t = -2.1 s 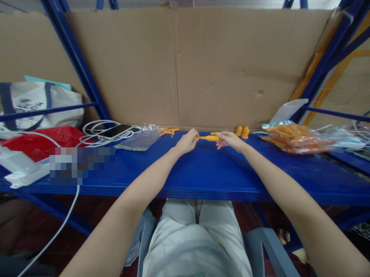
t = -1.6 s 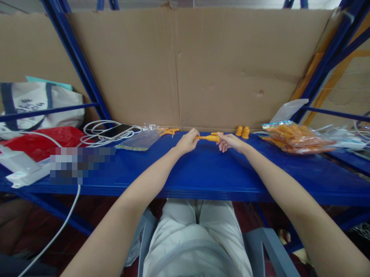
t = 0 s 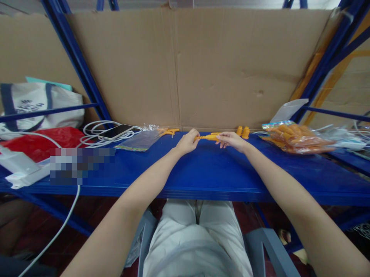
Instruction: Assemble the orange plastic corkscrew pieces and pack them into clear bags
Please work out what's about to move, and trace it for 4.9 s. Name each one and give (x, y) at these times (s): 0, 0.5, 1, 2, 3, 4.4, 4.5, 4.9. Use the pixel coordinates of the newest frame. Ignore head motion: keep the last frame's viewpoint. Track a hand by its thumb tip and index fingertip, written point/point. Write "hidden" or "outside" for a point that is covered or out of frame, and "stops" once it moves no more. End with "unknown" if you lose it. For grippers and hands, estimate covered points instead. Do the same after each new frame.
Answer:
orange corkscrew with sleeve: (208, 138) (216, 131) (217, 136) (221, 138) stops
orange T-shaped corkscrew handle: (173, 131) (173, 131) (173, 131) (182, 136) (191, 142) stops
left hand: (197, 139)/(199, 138) (186, 139)/(183, 131) (181, 138)/(179, 139) (192, 140)/(190, 145) (191, 142)/(195, 141) (190, 144)/(194, 144) stops
right hand: (213, 136)/(215, 138) (217, 135)/(217, 129) (216, 140)/(213, 138) (245, 136)/(246, 128) (244, 137)/(245, 132) (248, 139)/(248, 135) (250, 139)/(248, 136) (250, 140)/(251, 135)

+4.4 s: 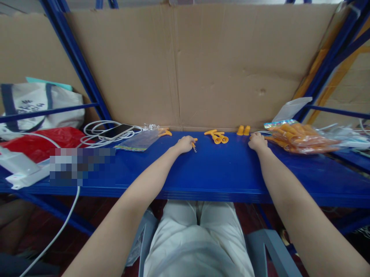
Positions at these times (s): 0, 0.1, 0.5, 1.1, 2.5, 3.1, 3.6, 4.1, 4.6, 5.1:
orange corkscrew sleeve: hidden hidden hidden hidden (221, 138) (221, 137) (215, 138) stops
left hand: (190, 144)/(195, 144) (191, 144)/(195, 144) (191, 144)/(195, 144) (192, 145)/(196, 145) (194, 144)/(193, 140) (194, 144)/(194, 140) (195, 144)/(197, 138) stops
right hand: (250, 139)/(249, 135) (251, 139)/(250, 136) (252, 140)/(252, 135) (251, 134)/(251, 132) (224, 141)/(221, 137) (223, 142)/(218, 137) (217, 142)/(213, 134) (215, 137)/(216, 136) (216, 130)/(219, 144) (213, 138)/(213, 137)

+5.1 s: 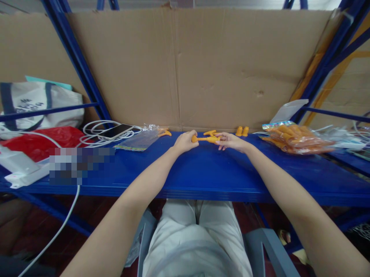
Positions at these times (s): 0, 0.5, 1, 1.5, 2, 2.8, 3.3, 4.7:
right hand: (213, 139)/(212, 137) (215, 134)/(212, 141) (215, 131)/(216, 144) (214, 136)/(216, 136) (212, 138)/(217, 138) (218, 132)/(218, 138) stops

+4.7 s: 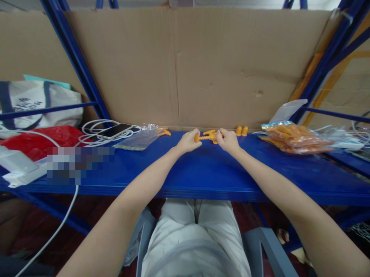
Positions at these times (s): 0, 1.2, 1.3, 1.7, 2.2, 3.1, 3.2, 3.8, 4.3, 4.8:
orange T-shaped corkscrew handle: (198, 138) (194, 145) (194, 144) (194, 137) (194, 138) (195, 138) (195, 138) (198, 138) (200, 140) (201, 139)
left hand: (198, 142)/(199, 138) (194, 149)/(197, 144) (195, 148)/(197, 143) (194, 141)/(193, 137) (194, 141)/(193, 138) (195, 141)/(194, 139) (195, 141)/(194, 139) (197, 141)/(196, 139) stops
right hand: (216, 132)/(218, 138) (209, 137)/(211, 139) (209, 137)/(211, 138) (205, 141)/(208, 136) (205, 139)/(208, 136) (207, 140)/(209, 138) (207, 140)/(209, 139) (210, 140)/(210, 138) (212, 141)/(212, 140) (212, 139)/(213, 139)

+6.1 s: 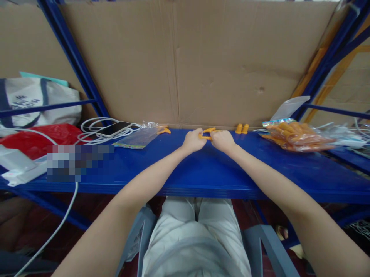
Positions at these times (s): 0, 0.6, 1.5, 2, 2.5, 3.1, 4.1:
orange T-shaped corkscrew handle: (166, 131) (166, 131) (166, 131) (166, 131) (166, 131) (165, 130) (174, 132)
left hand: (202, 139)/(202, 138) (201, 139)/(201, 139) (202, 141)/(204, 137) (201, 140)/(203, 136) (189, 138)/(186, 125) (168, 135)/(161, 130) (168, 136)/(170, 136)
right hand: (213, 136)/(212, 137) (211, 137)/(212, 135) (212, 142)/(213, 143) (210, 143)/(211, 144) (208, 141)/(207, 134) (210, 141)/(211, 134) (222, 142)/(226, 131)

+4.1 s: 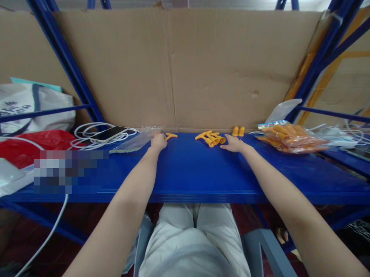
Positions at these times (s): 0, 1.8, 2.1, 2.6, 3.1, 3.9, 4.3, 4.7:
orange T-shaped corkscrew handle: (171, 136) (191, 140) stops
orange corkscrew sleeve: (242, 132) (242, 130) (242, 131) (243, 132) (244, 133) (235, 137) (232, 140) (232, 139)
left hand: (165, 140)/(167, 140) (183, 144)/(184, 145) (184, 144)/(185, 141) (190, 145)/(196, 146) stops
right hand: (219, 145)/(223, 135) (235, 131)/(236, 123) (237, 133)/(239, 128) (240, 135)/(239, 132) (240, 137)/(241, 135) (235, 136)/(234, 136) (231, 136)/(231, 133) (232, 144)/(232, 144)

